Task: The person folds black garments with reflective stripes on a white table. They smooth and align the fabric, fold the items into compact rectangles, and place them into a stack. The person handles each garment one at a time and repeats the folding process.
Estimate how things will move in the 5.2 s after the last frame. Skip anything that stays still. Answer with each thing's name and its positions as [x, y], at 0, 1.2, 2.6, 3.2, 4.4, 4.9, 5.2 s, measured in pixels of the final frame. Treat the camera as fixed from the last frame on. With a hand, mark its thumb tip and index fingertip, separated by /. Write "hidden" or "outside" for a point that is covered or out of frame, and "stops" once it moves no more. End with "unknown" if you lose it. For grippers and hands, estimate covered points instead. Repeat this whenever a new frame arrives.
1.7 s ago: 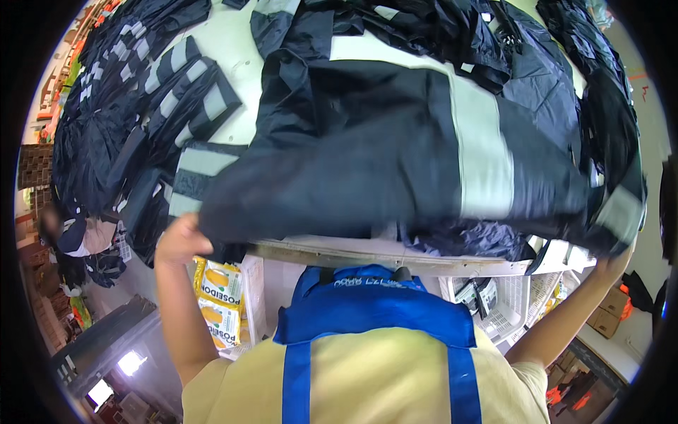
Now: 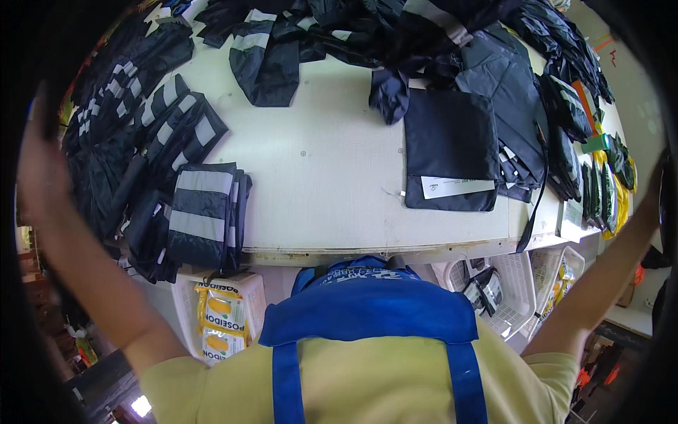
black jacket with reflective stripes: [445, 21] [390, 154] [364, 153] [362, 155] [359, 157] [376, 160] [381, 160]
right hand: [637, 156]/[637, 145] [510, 250]/[507, 232] [430, 228]/[422, 206] [431, 173]/[435, 149] [435, 172]/[433, 176] [454, 159]/[449, 167] [492, 115]/[486, 117]

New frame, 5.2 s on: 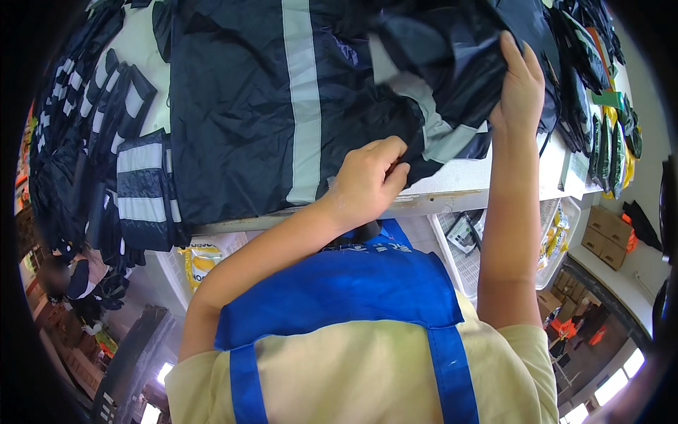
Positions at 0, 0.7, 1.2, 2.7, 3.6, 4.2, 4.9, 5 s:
black jacket with reflective stripes: [323, 95] [331, 75] [323, 84] [317, 99] [306, 86] [315, 80] [310, 84] [310, 88]
left hand: [409, 170]/[403, 166] [399, 126]/[395, 88] [285, 100]/[337, 96] [215, 149]/[203, 134] [195, 181]/[188, 168] [226, 180]/[222, 155] [222, 207]/[210, 185] [211, 207]/[195, 184]
right hand: [497, 34]/[487, 36] [357, 115]/[344, 95] [457, 72]/[465, 78] [359, 184]/[355, 150] [434, 115]/[454, 94] [450, 117]/[467, 96] unknown

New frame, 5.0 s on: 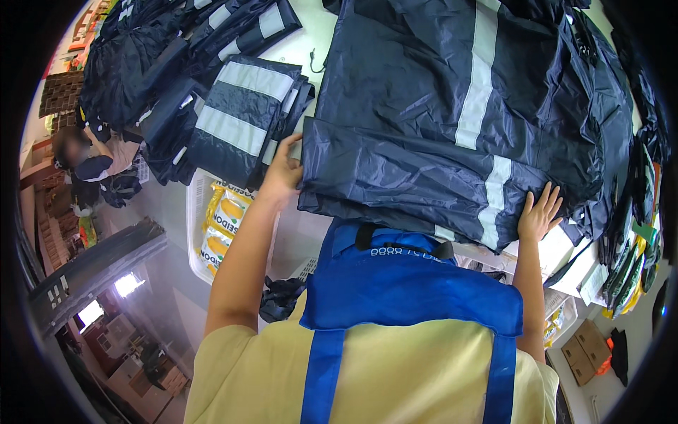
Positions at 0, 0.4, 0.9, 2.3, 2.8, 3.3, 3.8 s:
black jacket with reflective stripes: [456, 117] [457, 120] [457, 118] [488, 108] [487, 141] [469, 153] [472, 146]
left hand: [308, 167]/[300, 136] [367, 202]/[375, 174] [298, 203]/[318, 189] [320, 85]/[305, 77] [341, 115]/[333, 102] [326, 124]/[313, 121] [378, 107]/[375, 91]

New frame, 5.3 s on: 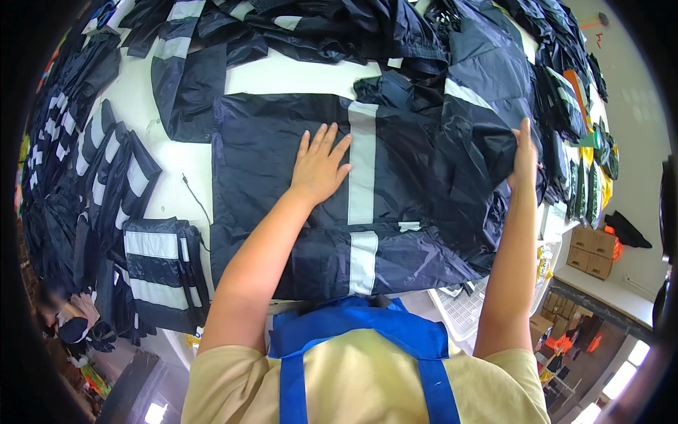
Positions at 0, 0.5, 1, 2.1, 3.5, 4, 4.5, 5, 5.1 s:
black jacket with reflective stripes: [360, 191] [355, 190] [367, 177] [364, 185] [370, 194] [382, 206] [390, 213] [394, 225] [394, 226]
small thread snips: [533, 159] [533, 159] [533, 159] [533, 159] [533, 159] [542, 155] [457, 250] [446, 267] [446, 268]
left hand: [349, 166]/[349, 136] [407, 166]/[410, 135] [422, 166]/[423, 141] [418, 113]/[407, 106] [367, 240]/[372, 204] [401, 255]/[407, 235] [423, 261]/[426, 238] [427, 276]/[431, 253] [428, 277]/[431, 254]
right hand: [522, 121]/[511, 129] [524, 78]/[522, 71] [369, 190]/[358, 177] [436, 153]/[441, 133] [395, 260]/[386, 236] [538, 158]/[542, 152] [458, 266]/[467, 232] [449, 279]/[458, 253] [449, 279]/[459, 256]

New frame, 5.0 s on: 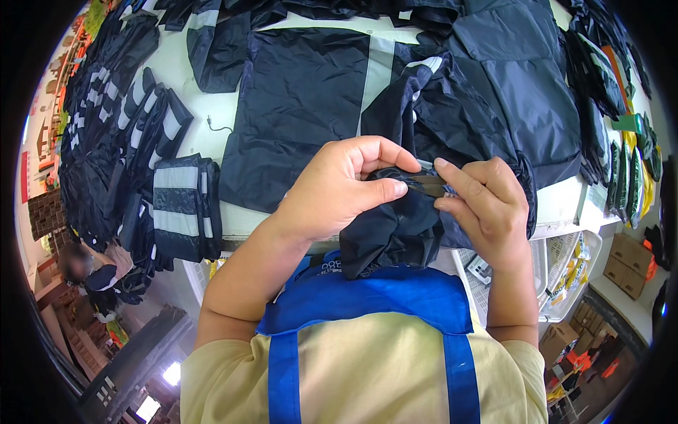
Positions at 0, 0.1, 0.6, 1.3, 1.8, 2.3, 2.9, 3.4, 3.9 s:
black jacket with reflective stripes: [366, 127] [366, 128] [367, 129] [369, 131] [373, 133] [371, 141] [357, 145] [369, 148] [370, 143]
small thread snips: [432, 185] [433, 187] [497, 192] [500, 185] [479, 193] [459, 248] [449, 192] [455, 181] [462, 193]
left hand: [406, 190]/[414, 167] [407, 192]/[415, 168] [409, 187]/[419, 165] [448, 193]/[456, 175] [449, 177]/[448, 172] [430, 144]/[429, 145] [395, 240]/[412, 181] [391, 203]/[402, 181] [408, 200]/[409, 194]
right hand: [441, 208]/[445, 167] [442, 208]/[446, 170] [489, 182]/[485, 156] [463, 182]/[466, 181] [468, 203]/[481, 181] [456, 244]/[452, 224] [424, 199]/[435, 187] [446, 184]/[448, 164] [444, 198]/[446, 169]

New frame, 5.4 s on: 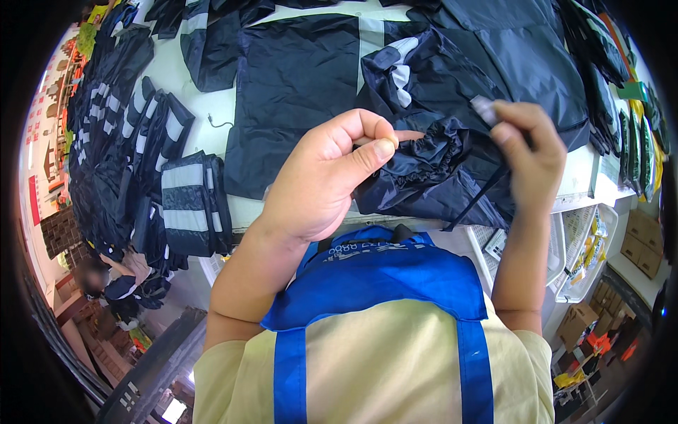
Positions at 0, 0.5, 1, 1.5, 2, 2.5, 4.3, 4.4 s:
black jacket with reflective stripes: [371, 111] [369, 100] [368, 94] [384, 108] [359, 116] [360, 113] [348, 94] [349, 95]
small thread snips: [487, 111] [453, 155] [427, 142] [577, 104] [564, 115] stops
left hand: [393, 146]/[392, 146] [388, 123]/[388, 125] [396, 128]/[391, 131] [344, 149]/[343, 154] [375, 198]/[333, 99] [369, 162]/[376, 154] [277, 14]/[276, 20] [277, 11]/[275, 19]
right hand: [489, 130]/[495, 108] [452, 172]/[463, 137] [433, 158]/[442, 129] [578, 99]/[593, 98] [437, 184]/[415, 120] [427, 103]/[439, 104] [470, 42]/[474, 46] [470, 41]/[474, 45]

